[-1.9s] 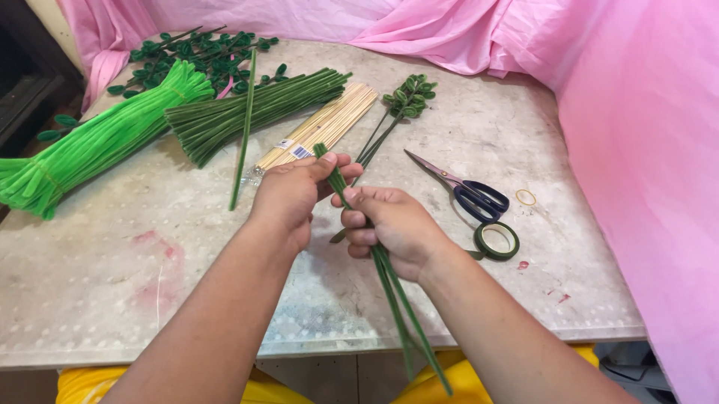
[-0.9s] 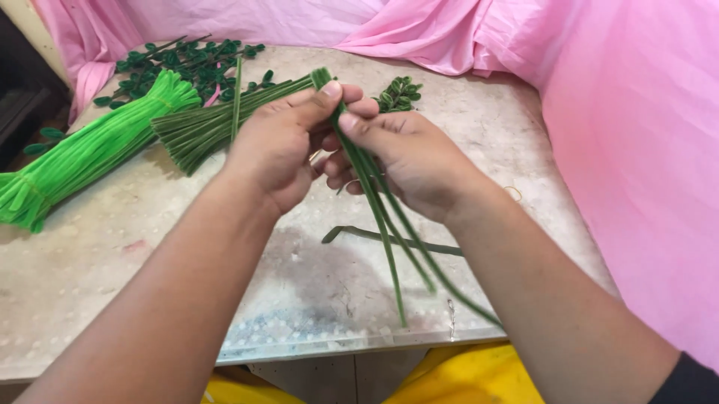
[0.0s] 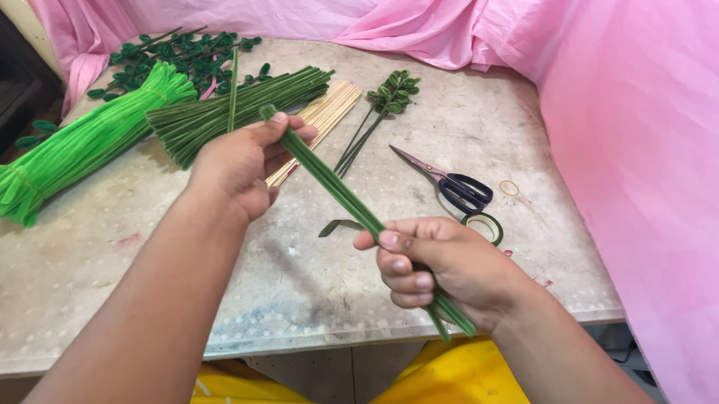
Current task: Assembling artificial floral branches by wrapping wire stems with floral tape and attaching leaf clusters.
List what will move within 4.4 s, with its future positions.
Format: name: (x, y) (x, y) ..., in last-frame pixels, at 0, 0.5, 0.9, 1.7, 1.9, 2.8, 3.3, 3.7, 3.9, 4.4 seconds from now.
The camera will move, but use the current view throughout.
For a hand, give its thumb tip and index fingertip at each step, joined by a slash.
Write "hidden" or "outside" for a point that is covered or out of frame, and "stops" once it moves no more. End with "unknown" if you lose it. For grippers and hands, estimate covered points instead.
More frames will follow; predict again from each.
small bunch of dark green pipe cleaners: (365, 219) (355, 198) (348, 194) (375, 217) (381, 218) (356, 228) (344, 223) (339, 204) (330, 199) (313, 193)
left hand: (284, 113)/(297, 120) (279, 84)/(296, 95) (319, 79)/(337, 91) (321, 87)/(339, 98) (318, 86)/(336, 97) (315, 113)/(325, 124) (298, 107)/(314, 117) (283, 96)/(297, 105) (273, 86)/(288, 97) (248, 74)/(264, 85)
right hand: (382, 240)/(361, 245) (408, 246)/(381, 263) (362, 190)/(331, 210) (338, 156)/(323, 174) (342, 151)/(331, 171) (339, 189)/(325, 209) (325, 190)/(310, 212) (318, 206)/(324, 220) (325, 203)/(308, 224) (336, 228)/(326, 246)

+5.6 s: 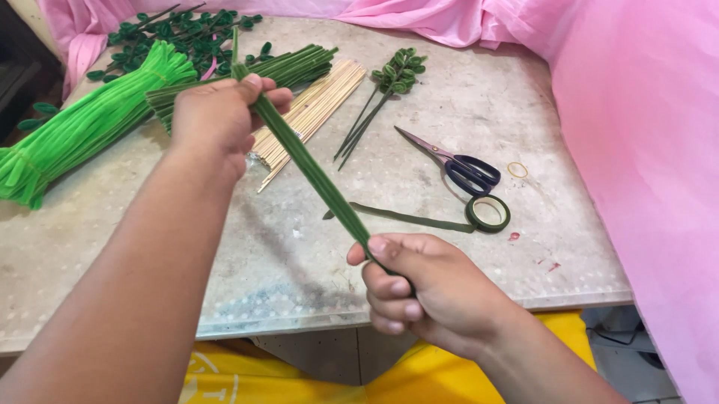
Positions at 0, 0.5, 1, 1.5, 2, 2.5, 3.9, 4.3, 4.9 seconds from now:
small bunch of dark green pipe cleaners: (319, 180) (323, 172) (338, 203) (353, 225) (369, 238) (377, 252) (393, 275) stops
left hand: (257, 78)/(271, 82) (271, 75)/(283, 83) (344, 157)/(354, 177) (345, 170)/(357, 197) (347, 191)/(357, 209) (362, 208)/(360, 220) (370, 227)/(384, 259) (364, 220)/(377, 241) (376, 228)/(391, 246)
right hand: (372, 243)/(356, 261) (463, 240)/(367, 204) (336, 192)/(323, 212) (355, 203)/(339, 209) (354, 205)/(348, 230) (357, 220)/(356, 249) (370, 239)/(367, 278) (368, 232)/(370, 273) (369, 245)/(378, 287)

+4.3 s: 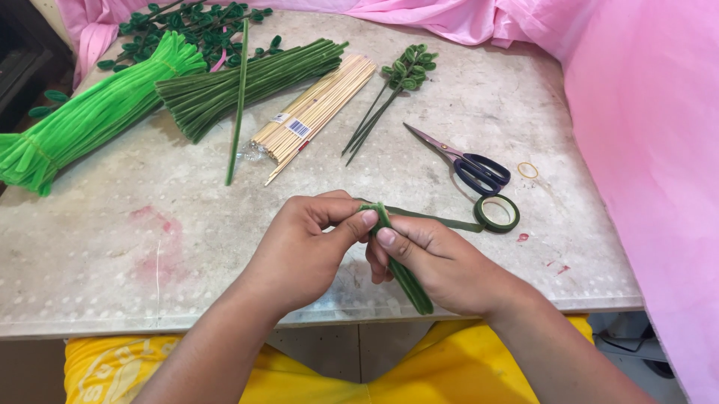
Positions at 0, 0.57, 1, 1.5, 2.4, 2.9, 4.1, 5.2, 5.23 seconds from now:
small bunch of dark green pipe cleaners: (400, 267) (401, 272) (372, 232) (344, 212) (345, 218) (359, 215) (383, 211) (320, 204) (321, 204)
scissors with navy handles: (462, 162) (462, 162) (462, 162) (462, 162) (462, 162) (462, 162) (462, 162) (403, 249) (401, 250)
left hand: (374, 212)/(387, 234) (386, 221)/(401, 241) (347, 185)/(365, 189) (312, 159)/(325, 167) (339, 153)/(346, 172) (338, 159)/(345, 165) (385, 223)/(372, 240) (360, 183)/(332, 186) (361, 182)/(335, 185)
right hand: (378, 225)/(378, 267) (377, 239)/(385, 282) (372, 230)/(373, 273) (372, 240)/(363, 277) (339, 191)/(324, 221) (368, 222)/(364, 254) (404, 189)/(416, 236) (450, 291)/(415, 316) (447, 290)/(414, 317)

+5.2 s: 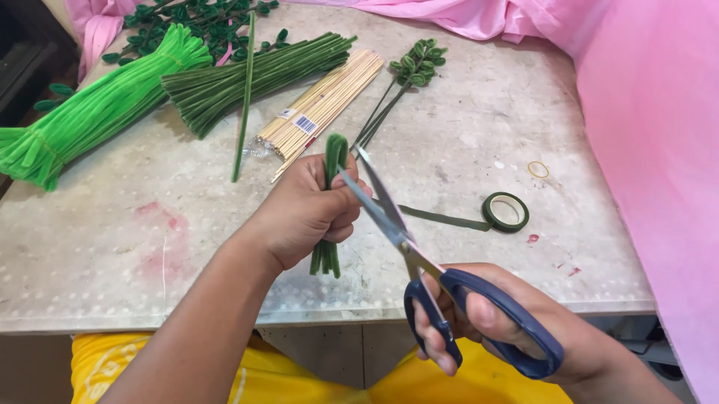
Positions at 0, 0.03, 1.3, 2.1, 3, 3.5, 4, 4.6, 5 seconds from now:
small bunch of dark green pipe cleaners: (331, 208) (332, 208) (350, 253) (345, 227) (368, 243) (380, 268) (374, 265) (343, 271) (353, 251)
scissors with navy handles: (421, 260) (419, 261) (431, 258) (437, 247) (440, 236) (436, 244) (418, 243) (473, 182) (471, 163)
left hand: (372, 187)/(344, 190) (373, 186)/(347, 189) (401, 260)/(374, 237) (358, 156)/(360, 206) (392, 179)/(382, 235) (404, 202)/(389, 253) (396, 196)/(375, 248) (354, 198)/(354, 253) (372, 204)/(380, 228)
right hand: (471, 307)/(430, 327) (468, 306)/(429, 328) (444, 302)/(410, 302) (484, 292)/(414, 296) (490, 271)/(414, 300) (480, 258)/(408, 309) (421, 262)/(401, 303) (474, 196)/(490, 199) (406, 188)/(398, 180)

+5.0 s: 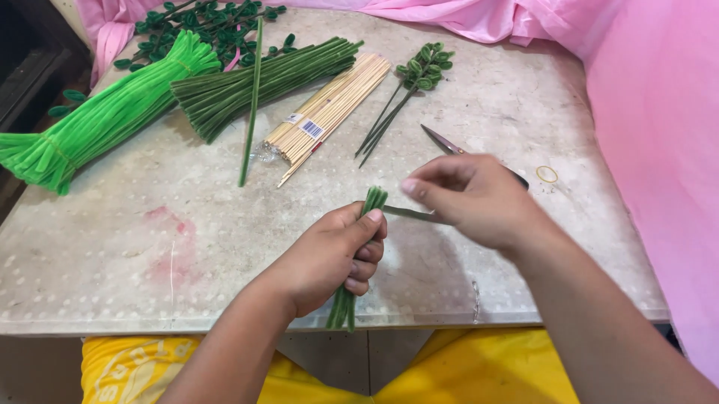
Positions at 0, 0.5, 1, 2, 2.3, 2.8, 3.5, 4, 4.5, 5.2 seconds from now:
small bunch of dark green pipe cleaners: (358, 258) (348, 256) (354, 230) (211, 233) stops
single short green pipe cleaner: hidden hidden (394, 213) (400, 207) (385, 220) (372, 271) (407, 238) (408, 216) (401, 225) (397, 228)
left hand: (377, 210)/(385, 234) (372, 220)/(385, 243) (365, 222)/(372, 240) (390, 218)/(396, 211) (385, 231)/(392, 233) (379, 233)/(381, 229) (380, 201)/(384, 198) (372, 194)/(372, 209) (393, 220)/(372, 237) (378, 222)/(361, 249)
right hand: (411, 194)/(403, 185) (391, 219)/(386, 212) (394, 221)/(392, 220) (408, 204)/(412, 205) (403, 220)/(402, 202) (401, 217)/(399, 211) (390, 209)/(388, 209) (415, 219)/(405, 216) (407, 230)/(398, 227) (405, 229)/(401, 229)

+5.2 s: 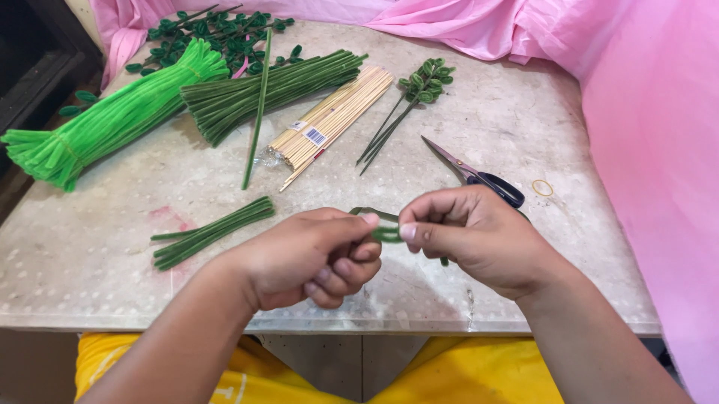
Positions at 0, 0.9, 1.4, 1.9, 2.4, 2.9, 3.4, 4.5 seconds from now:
single short green pipe cleaner: (395, 235) (409, 186) (408, 223) (404, 227) (401, 225) (387, 238) (387, 221) (388, 222)
left hand: (378, 228)/(361, 254) (355, 175)/(335, 201) (387, 230)/(362, 237) (382, 222)/(359, 238) (385, 217)/(391, 231) (390, 243)/(380, 250) (373, 214)/(377, 220) (378, 206)/(375, 241)
right hand: (403, 236)/(399, 236) (417, 192)/(417, 197) (403, 223)/(408, 234) (399, 227)/(404, 237) (405, 225)/(406, 237) (394, 239)/(394, 256) (388, 221)/(390, 234) (392, 223)/(391, 228)

